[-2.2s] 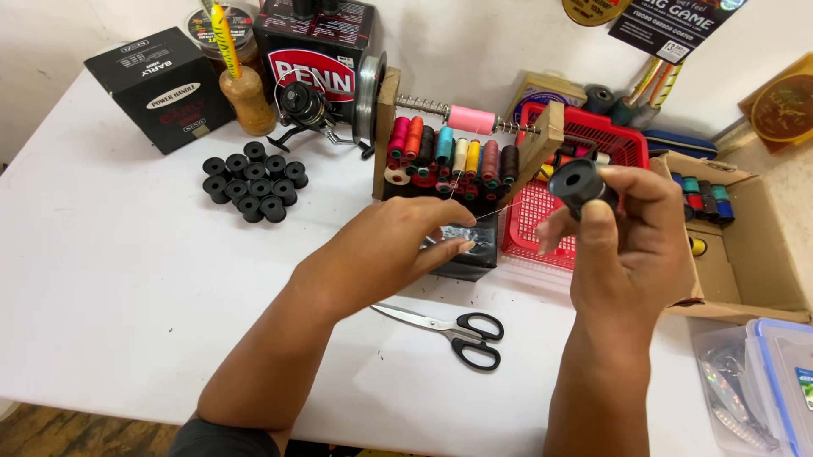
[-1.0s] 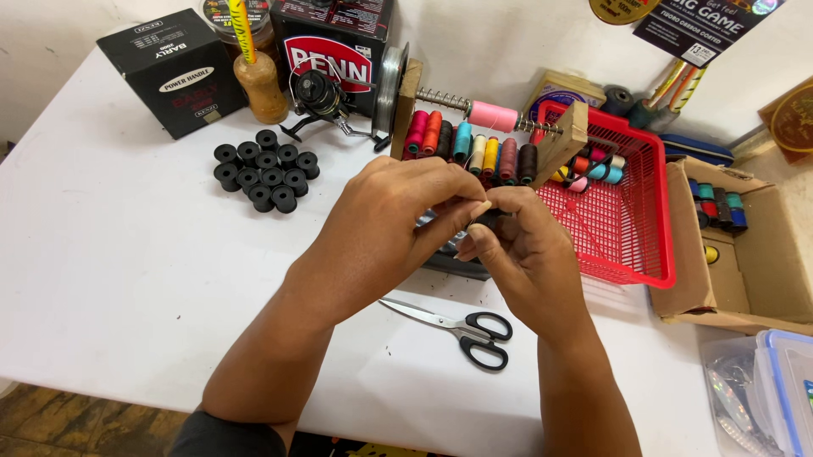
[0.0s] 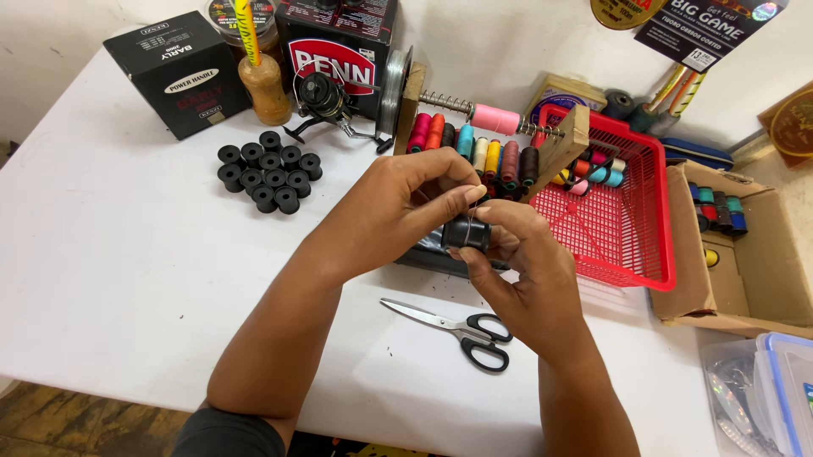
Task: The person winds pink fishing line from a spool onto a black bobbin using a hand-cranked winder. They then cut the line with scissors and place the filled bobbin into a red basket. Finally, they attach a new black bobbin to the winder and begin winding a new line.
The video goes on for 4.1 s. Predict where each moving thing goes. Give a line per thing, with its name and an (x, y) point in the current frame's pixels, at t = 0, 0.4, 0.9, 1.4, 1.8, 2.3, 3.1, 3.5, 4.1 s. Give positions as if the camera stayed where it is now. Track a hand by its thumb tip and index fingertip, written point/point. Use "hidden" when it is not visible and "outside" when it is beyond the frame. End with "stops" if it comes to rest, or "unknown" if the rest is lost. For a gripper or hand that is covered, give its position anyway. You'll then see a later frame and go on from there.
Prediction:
black plastic bobbin: (466, 234) (480, 238) (588, 207) (616, 185) (544, 186) (484, 224) (488, 208) (504, 210) (501, 212)
pink fishing line strand: (471, 213) (485, 208) (528, 217) (508, 227) (513, 250) (504, 226) (489, 186) (504, 183) (503, 184)
left hand: (480, 193)/(472, 208) (488, 197)/(483, 209) (520, 223)/(512, 238) (491, 248)/(495, 234) (500, 271)/(502, 265) (476, 201)/(471, 204) (489, 169)/(486, 178) (505, 164)/(513, 171) (502, 167)/(507, 172)
right hand: (465, 254)/(485, 216) (482, 256)/(493, 232) (608, 218)/(616, 206) (636, 195)/(640, 186) (556, 193)/(568, 185) (474, 233)/(477, 212) (483, 231)/(513, 189) (473, 198)/(528, 160) (480, 194)/(515, 166)

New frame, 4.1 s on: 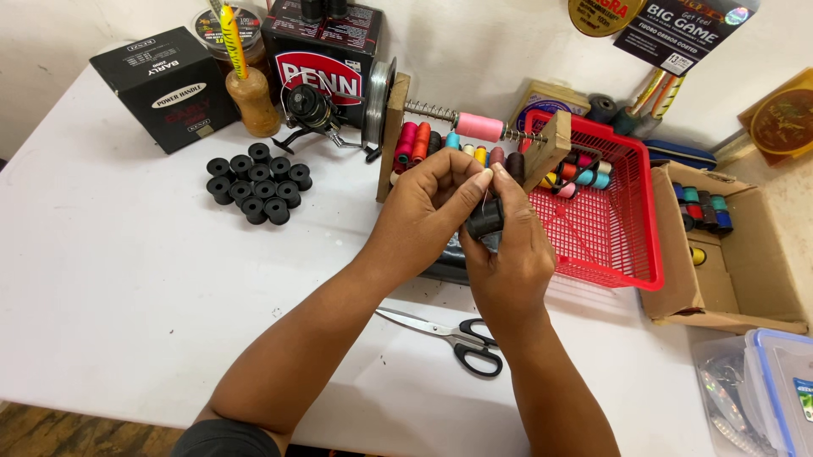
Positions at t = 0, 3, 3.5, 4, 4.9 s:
black plastic bobbin: (485, 218) hidden hidden hidden (471, 196)
pink fishing line strand: (486, 190) (483, 198) (470, 154) (477, 151) (471, 171)
left hand: (485, 174)/(490, 179) (475, 192)/(474, 195) (457, 164)/(456, 164) (473, 150)/(469, 155) (473, 155)/(466, 161)

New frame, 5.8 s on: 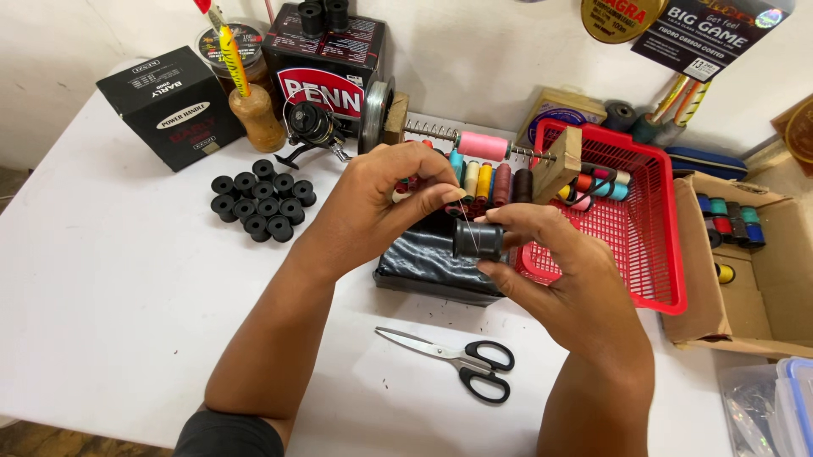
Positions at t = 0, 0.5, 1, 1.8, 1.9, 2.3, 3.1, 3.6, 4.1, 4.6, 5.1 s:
black plastic bobbin: (478, 240) (524, 258) (647, 214) (689, 167) (678, 165) (633, 162) (511, 193) (474, 230) (419, 333) (440, 383) (444, 403)
pink fishing line strand: (464, 207) (485, 218) (513, 208) (492, 251) (490, 261) (471, 268) (440, 235) (411, 186) (396, 230) (428, 263) (427, 226)
left hand: (458, 189)/(452, 195) (472, 208)/(465, 207) (495, 234)/(496, 220) (479, 297)/(485, 256) (476, 302)/(481, 266) (459, 286)/(454, 278) (421, 240)/(417, 240) (385, 166)/(381, 168) (395, 213)/(396, 211) (426, 248)/(423, 247) (426, 223)/(428, 226)
right hand: (482, 270)/(490, 220) (529, 289)/(549, 232) (689, 254)/(654, 201) (710, 197)/(711, 172) (698, 190)/(696, 168) (647, 182)/(653, 160) (521, 210)/(524, 177) (482, 253)/(481, 214) (431, 352)/(428, 314) (452, 400)/(450, 363) (454, 422)/(454, 378)

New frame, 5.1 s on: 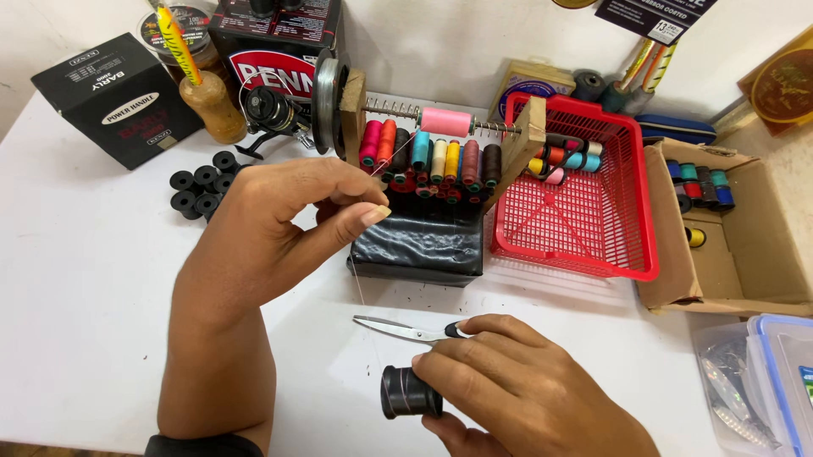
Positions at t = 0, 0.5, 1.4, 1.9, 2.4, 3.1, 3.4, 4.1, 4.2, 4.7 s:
black plastic bobbin: (410, 392) (408, 399) (405, 400) (408, 401) (406, 402) (403, 403) (432, 422) (608, 337) (639, 282) (641, 176)
pink fishing line strand: (381, 211) (381, 207) (379, 203) (379, 198) (376, 197) (375, 195) (398, 196) (430, 213) (437, 212) (427, 239)
left hand: (378, 208)/(382, 210) (377, 205)/(377, 209) (374, 200)/(376, 203) (371, 199)/(372, 202) (369, 198)/(370, 202) (369, 197)/(370, 199) (397, 194)/(393, 201) (417, 196)/(419, 201) (421, 211)/(422, 208) (422, 272)/(421, 249)
right hand: (422, 410)/(419, 366) (418, 417)/(416, 373) (415, 415)/(413, 375) (416, 419)/(418, 378) (417, 416)/(407, 364) (413, 415)/(406, 377) (445, 437)/(440, 392) (634, 391)/(651, 303) (656, 326)/(673, 263) (668, 198)/(648, 177)

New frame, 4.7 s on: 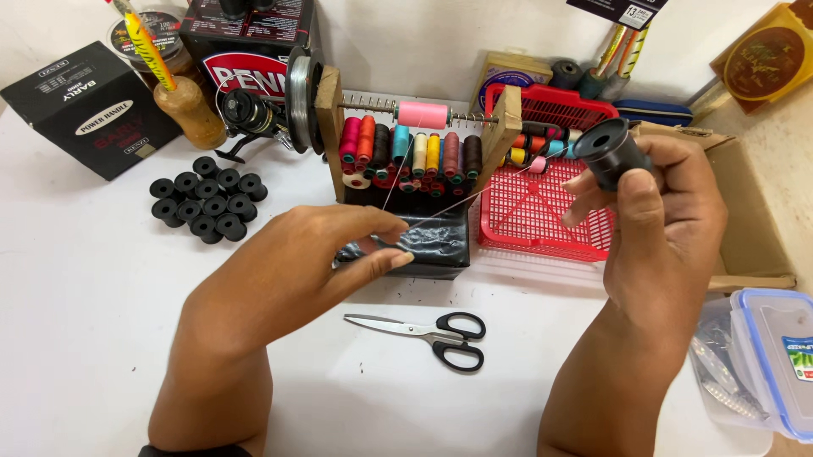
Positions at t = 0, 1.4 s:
black plastic bobbin: (614, 154) (426, 227)
pink fishing line strand: (409, 228) (366, 189)
left hand: (406, 262)/(405, 240) (343, 173)/(344, 175)
right hand: (639, 173)/(621, 156) (435, 252)/(434, 218)

